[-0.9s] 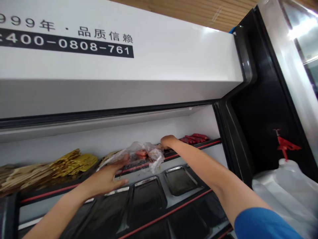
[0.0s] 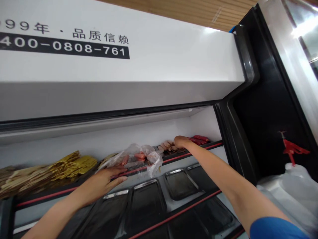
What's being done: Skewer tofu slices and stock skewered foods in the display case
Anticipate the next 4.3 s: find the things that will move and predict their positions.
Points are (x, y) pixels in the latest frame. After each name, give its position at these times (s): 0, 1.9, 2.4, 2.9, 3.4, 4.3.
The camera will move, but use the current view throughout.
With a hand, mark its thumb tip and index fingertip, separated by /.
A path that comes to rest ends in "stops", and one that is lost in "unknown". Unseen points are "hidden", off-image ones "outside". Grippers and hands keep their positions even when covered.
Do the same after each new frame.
clear plastic bag of sausage skewers: (138, 159) (145, 162) (142, 163) (136, 157) (149, 160) (146, 161)
left hand: (125, 178)/(130, 172) (117, 166)/(124, 154) (115, 179)/(122, 180) (121, 152)/(125, 154) (145, 155)/(147, 153) (138, 162)/(144, 162)
right hand: (175, 149)/(176, 146) (146, 164)/(151, 163) (148, 168)/(157, 166) (154, 159)/(154, 158) (147, 154)/(146, 156) (158, 160)/(159, 158)

